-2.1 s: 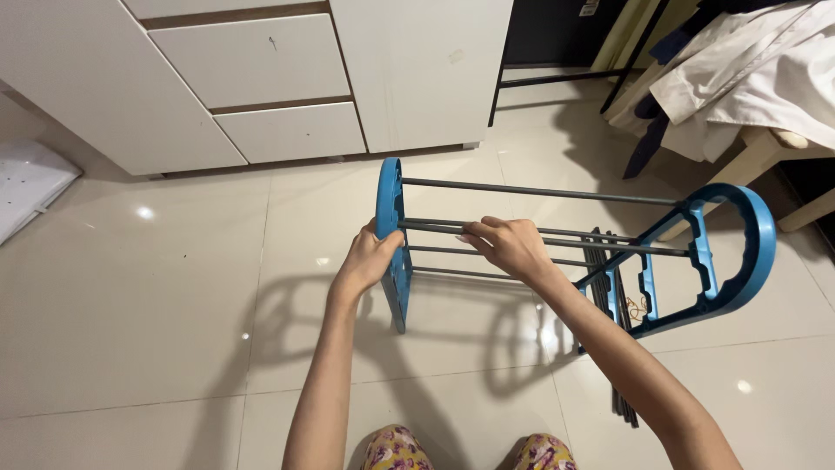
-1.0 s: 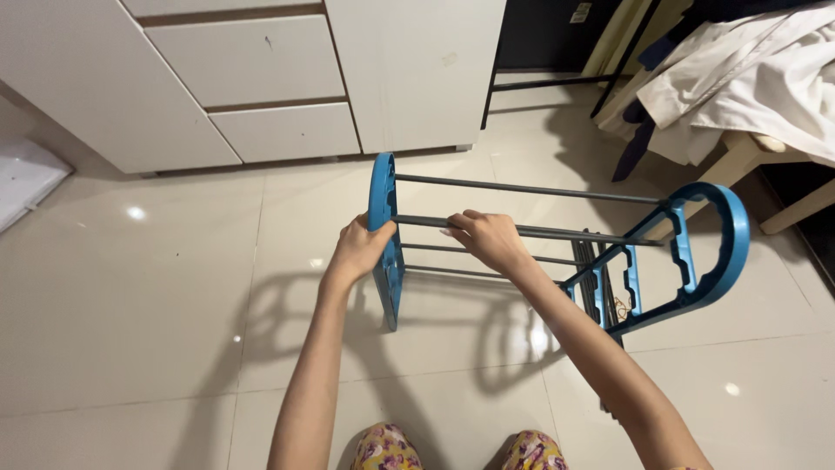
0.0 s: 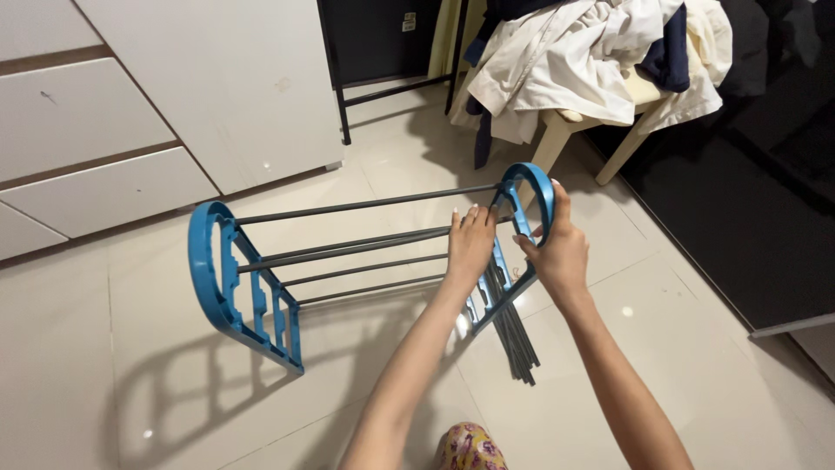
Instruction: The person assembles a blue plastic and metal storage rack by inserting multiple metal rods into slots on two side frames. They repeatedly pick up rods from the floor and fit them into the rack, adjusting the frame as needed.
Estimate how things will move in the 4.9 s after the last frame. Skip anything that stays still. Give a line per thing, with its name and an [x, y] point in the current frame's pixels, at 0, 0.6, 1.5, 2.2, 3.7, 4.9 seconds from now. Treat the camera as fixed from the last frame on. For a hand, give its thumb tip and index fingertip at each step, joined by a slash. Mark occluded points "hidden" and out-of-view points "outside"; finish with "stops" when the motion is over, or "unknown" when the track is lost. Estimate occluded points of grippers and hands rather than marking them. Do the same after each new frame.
blue plastic and metal rack: [378, 261] [361, 258] [356, 256] [355, 252] [349, 251] [348, 251]
dark metal rod: [376, 244] [368, 252] [361, 245] [357, 249] [350, 248] [350, 244]
left hand: [487, 232]/[491, 210] [478, 235]/[480, 233] [470, 226]/[473, 221] [465, 225]/[483, 208] [456, 223]/[473, 205] [453, 218]/[469, 202]
right hand: [518, 240]/[555, 182] [525, 203]/[546, 179] [528, 199]/[541, 183] [503, 220]/[535, 207] stops

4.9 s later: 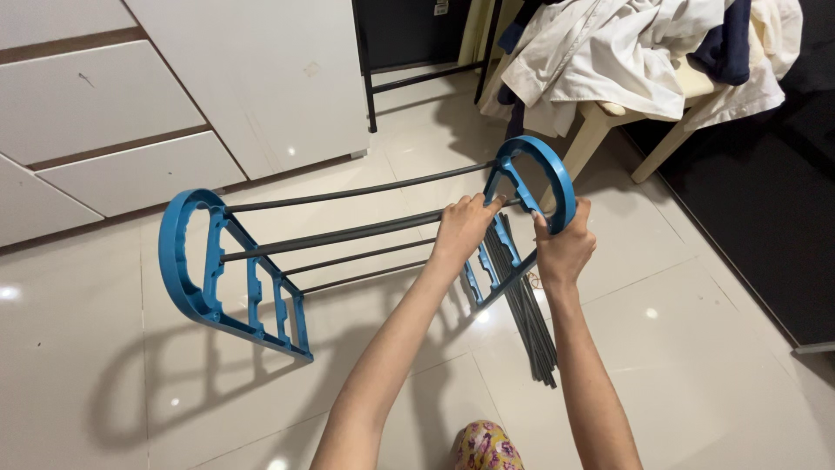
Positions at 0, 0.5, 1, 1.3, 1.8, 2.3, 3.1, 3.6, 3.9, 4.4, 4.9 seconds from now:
blue plastic and metal rack: [372, 240] [371, 240] [372, 239] [365, 238] [345, 236] [335, 234] [353, 225] stops
dark metal rod: hidden hidden hidden hidden hidden hidden [535, 287] [535, 287] [535, 295] [548, 282] [564, 256]
dark metal rod: [373, 232] [372, 233] [373, 235] [365, 228] [349, 225] [352, 216] stops
left hand: [482, 211]/[500, 195] [485, 211]/[499, 196] [485, 211]/[481, 210] [479, 208]/[477, 208] [451, 201]/[457, 188] [446, 226]/[457, 191] [543, 307]/[552, 280] [533, 305]/[546, 290] [542, 310]/[547, 295] [557, 287]/[566, 276] [579, 261]/[592, 241]
right hand: [534, 215]/[565, 204] [530, 213]/[558, 204] [532, 231]/[532, 198] [522, 229]/[524, 192] [500, 214]/[502, 180] [483, 209]/[499, 183] [560, 292]/[566, 276] [554, 306]/[563, 297] [547, 315]/[554, 311] [563, 308]/[567, 308] [562, 276]/[556, 281]

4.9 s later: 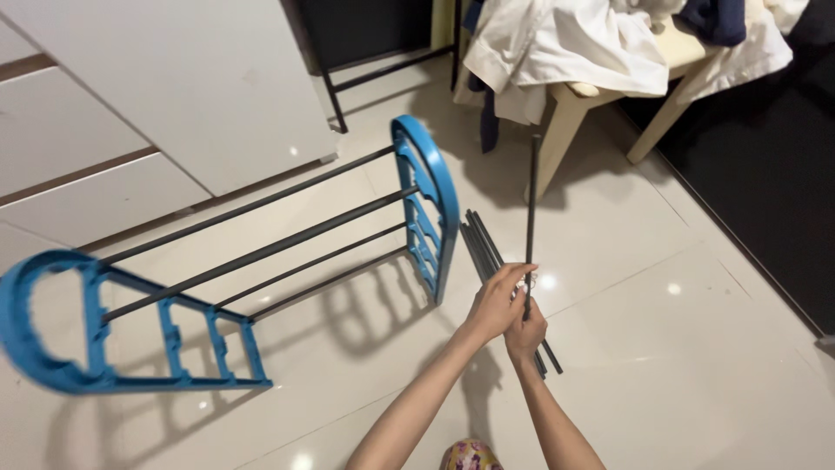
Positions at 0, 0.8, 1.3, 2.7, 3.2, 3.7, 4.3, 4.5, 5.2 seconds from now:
blue plastic and metal rack: [254, 268] [254, 268] [254, 268] [364, 274] [354, 277] [356, 274] [352, 269] [350, 266] [358, 260]
dark metal rod: [528, 268] [373, 277] [335, 286] [375, 293] [388, 307] [384, 308] [376, 298] stops
left hand: [522, 289]/[535, 266] [330, 289]/[317, 273] [231, 329]/[202, 308] [250, 302]/[240, 279] [180, 352]/[175, 334] [122, 351]/[95, 323] [117, 341]/[111, 322] [114, 334]/[107, 316] [148, 329]/[105, 307]
right hand: [517, 297]/[514, 301] [390, 314]/[392, 310] [296, 313]/[302, 299] [308, 314]/[317, 296] [308, 336]/[324, 322] [302, 344]/[324, 326] [297, 336]/[316, 319] stops

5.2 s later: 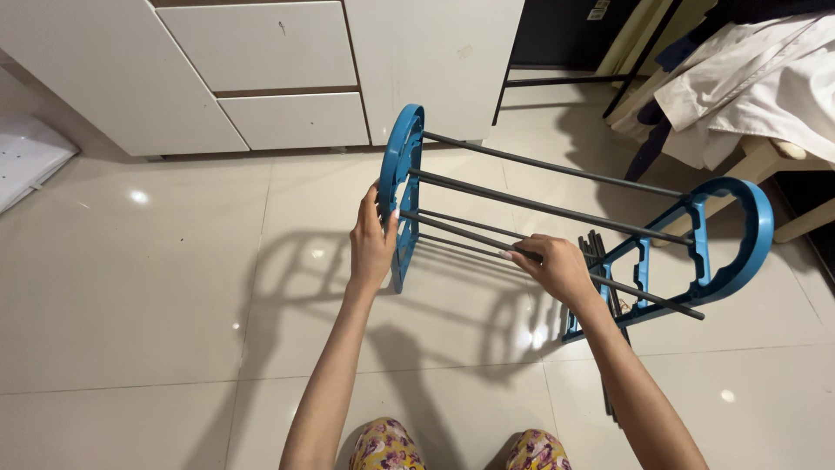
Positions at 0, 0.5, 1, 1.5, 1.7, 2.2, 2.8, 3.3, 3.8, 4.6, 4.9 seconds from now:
blue plastic and metal rack: [541, 222] [541, 222] [540, 222] [538, 221] [542, 223] [537, 222] [537, 228] [500, 200] [500, 202] [489, 214] [488, 206]
dark metal rod: [545, 261] [548, 261] [545, 258] [548, 259] [553, 262] [544, 258] [539, 257] [505, 227] [505, 224] [494, 236] [487, 220]
left hand: [393, 212]/[376, 182] [390, 210]/[374, 180] [389, 226]/[374, 187] [394, 230]/[373, 191] [402, 229]/[374, 193] [404, 230]/[369, 192] [458, 241]/[471, 220] [427, 221]/[443, 202] [494, 229]/[508, 210] [585, 252]/[625, 245] [579, 233]/[619, 230]
right hand: [507, 256]/[516, 251] [505, 255]/[517, 252] [505, 256]/[515, 252] [500, 251]/[508, 246] [500, 253]/[505, 249] [487, 248]/[498, 249] [498, 251]/[500, 243] [586, 241]/[584, 225] [674, 220]/[706, 200] [665, 231]/[682, 213] [665, 236]/[678, 214]

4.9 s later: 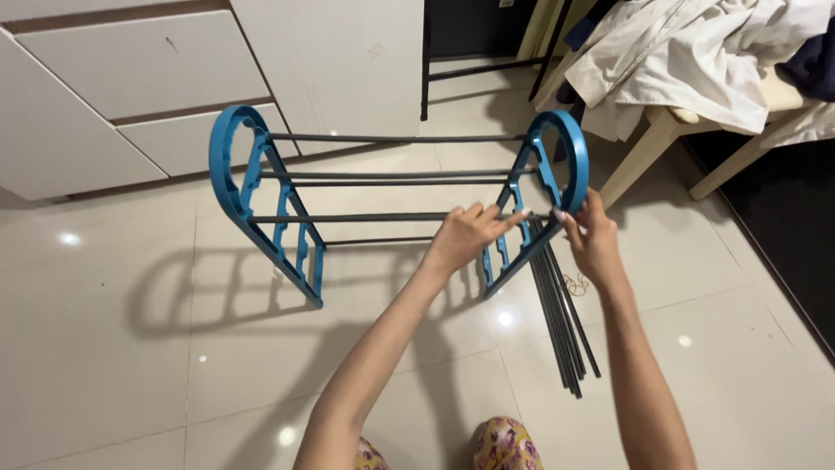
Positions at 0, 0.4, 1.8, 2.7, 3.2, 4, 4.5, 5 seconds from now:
blue plastic and metal rack: [402, 202] [401, 211] [400, 209] [397, 210] [398, 208] [392, 207] [392, 211] [387, 214]
dark metal rod: [402, 217] [405, 224] [402, 227] [400, 228] [401, 227] [394, 233] [392, 238] [393, 241]
left hand: [491, 216]/[524, 208] [490, 220]/[527, 209] [490, 224]/[525, 213] [492, 226]/[522, 214] [495, 226]/[523, 215] [495, 232]/[522, 220] [501, 248]/[488, 241] [505, 248]/[489, 243]
right hand: [565, 208]/[574, 186] [560, 208]/[561, 198] [563, 208]/[562, 196] [559, 208]/[560, 199] [560, 205]/[558, 200] [556, 212]/[557, 210] [695, 208]/[669, 167] [630, 192]/[606, 173]

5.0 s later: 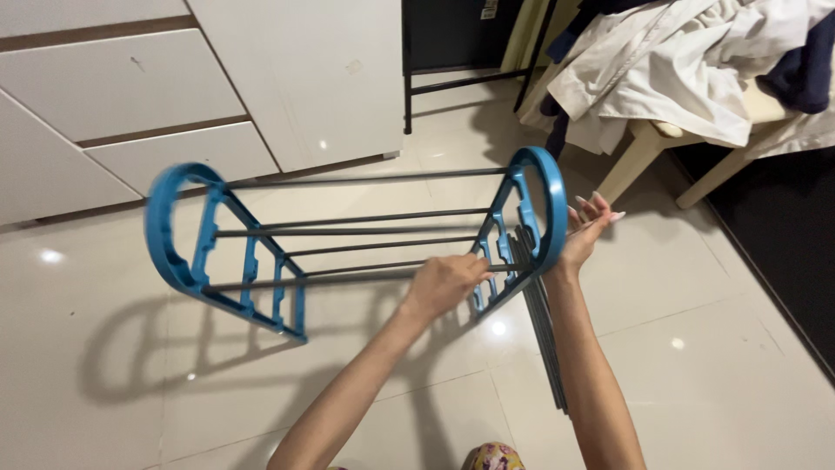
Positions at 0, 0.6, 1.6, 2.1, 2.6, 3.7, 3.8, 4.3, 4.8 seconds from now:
blue plastic and metal rack: [368, 242] [380, 240] [377, 250] stops
dark metal rod: [368, 231] [368, 231] [368, 231] [372, 226] [374, 225] stops
left hand: [491, 277]/[474, 272] [493, 277]/[476, 272] [502, 241]/[498, 232] [477, 218]/[484, 214] [519, 224]/[520, 195] [509, 208]/[521, 196] [509, 209]/[520, 197] [506, 212]/[531, 181] [503, 210]/[539, 188]
right hand: [620, 216]/[595, 195] [626, 215]/[603, 207] [554, 194]/[552, 186] [554, 189]/[552, 194] [532, 223]/[562, 209] [548, 221]/[552, 214] stops

